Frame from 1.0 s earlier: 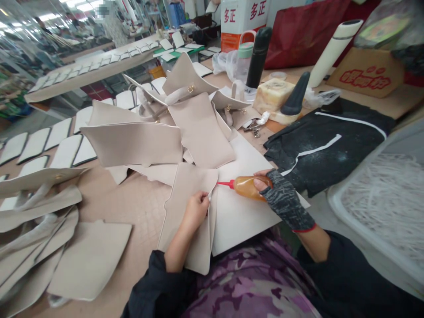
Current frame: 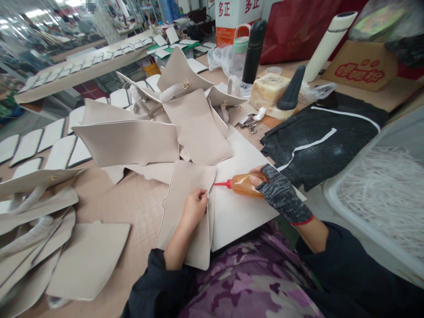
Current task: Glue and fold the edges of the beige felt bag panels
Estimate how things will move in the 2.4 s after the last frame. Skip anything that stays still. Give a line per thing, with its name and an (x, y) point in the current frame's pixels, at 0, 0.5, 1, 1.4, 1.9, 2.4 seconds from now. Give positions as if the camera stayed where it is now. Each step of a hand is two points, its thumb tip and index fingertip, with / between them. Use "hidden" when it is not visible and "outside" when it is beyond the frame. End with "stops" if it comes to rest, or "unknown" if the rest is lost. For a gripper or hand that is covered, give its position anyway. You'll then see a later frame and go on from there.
amber glue bottle with red nozzle: (246, 185) (248, 205) (252, 225) (253, 235) (258, 207) (262, 185)
left hand: (207, 196)/(210, 196) (207, 196)/(210, 196) (206, 196)/(209, 196) (206, 196)/(209, 195) (209, 198)/(213, 197) (209, 212)/(214, 202)
right hand: (252, 176)/(252, 174) (254, 194)/(253, 191) (258, 213)/(256, 208) (258, 220)/(255, 216) unknown

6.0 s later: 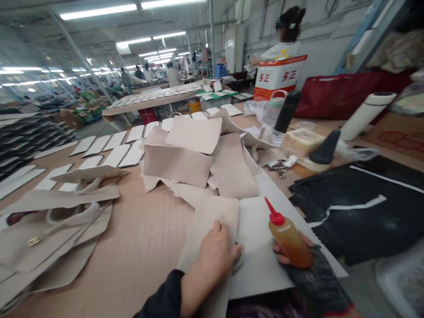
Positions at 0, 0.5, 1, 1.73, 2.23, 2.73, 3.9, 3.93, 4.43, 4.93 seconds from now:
amber glue bottle with red nozzle: (290, 241) (288, 238) (288, 237) (287, 238) (287, 238) (307, 249) (285, 232) (286, 232) (286, 234) (280, 258)
beige felt bag panel: (209, 249) (206, 249) (205, 250) (202, 247) (92, 224) (207, 232) (210, 230) stops
left hand: (228, 241)/(224, 228) (229, 243)/(227, 234) (230, 240)/(224, 228) (202, 236)/(206, 240) (160, 223)/(162, 217) (227, 233)/(232, 234) (233, 229)/(236, 231) stops
right hand: (293, 233)/(281, 231) (294, 231)/(280, 229) (293, 230)/(282, 230) (294, 229)/(281, 230) (293, 230)/(281, 228) (316, 236)/(309, 230) (295, 227)/(295, 223) (295, 227)/(295, 223) (296, 231)/(297, 227) (291, 251)/(290, 248)

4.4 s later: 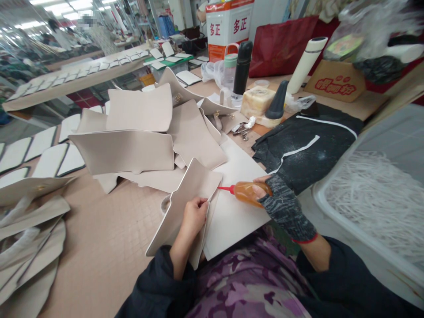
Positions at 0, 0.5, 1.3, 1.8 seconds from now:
amber glue bottle with red nozzle: (249, 193) (246, 214) (243, 245) (254, 239)
right hand: (256, 188)/(257, 184) (254, 206)/(254, 203) (249, 232)/(247, 228) (258, 218)/(255, 218)

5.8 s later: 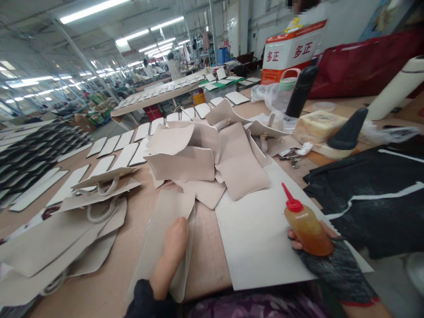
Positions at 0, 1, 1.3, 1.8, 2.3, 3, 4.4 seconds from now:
amber glue bottle with red nozzle: hidden (300, 229) (291, 220) (291, 221) (291, 222) (292, 254) (314, 223)
beige felt bag panel: (164, 238) (217, 235) (216, 234) stops
left hand: (183, 224)/(186, 230) (239, 222)/(244, 223) (239, 222)/(244, 223) (240, 221)/(244, 223) (241, 221)/(244, 222) (240, 221)/(244, 223) (242, 229)/(247, 228)

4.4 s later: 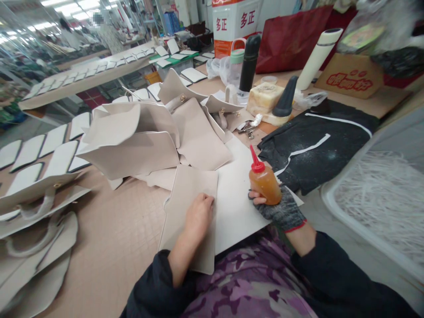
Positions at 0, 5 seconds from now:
beige felt bag panel: (189, 216) (136, 98)
left hand: (211, 206)/(216, 204) (196, 191)/(194, 196)

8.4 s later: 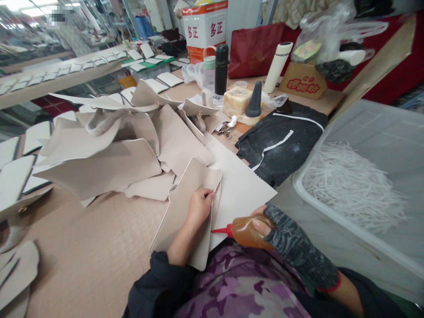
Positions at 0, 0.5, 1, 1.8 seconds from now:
amber glue bottle with red nozzle: (250, 232) (251, 246) (272, 204) (251, 179)
left hand: (212, 193)/(215, 193) (211, 192)/(215, 193) (214, 196)/(219, 196) (208, 225)/(220, 192)
right hand: (258, 220)/(256, 218) (257, 230)/(254, 230) (278, 189)/(265, 195) (256, 177)/(248, 174)

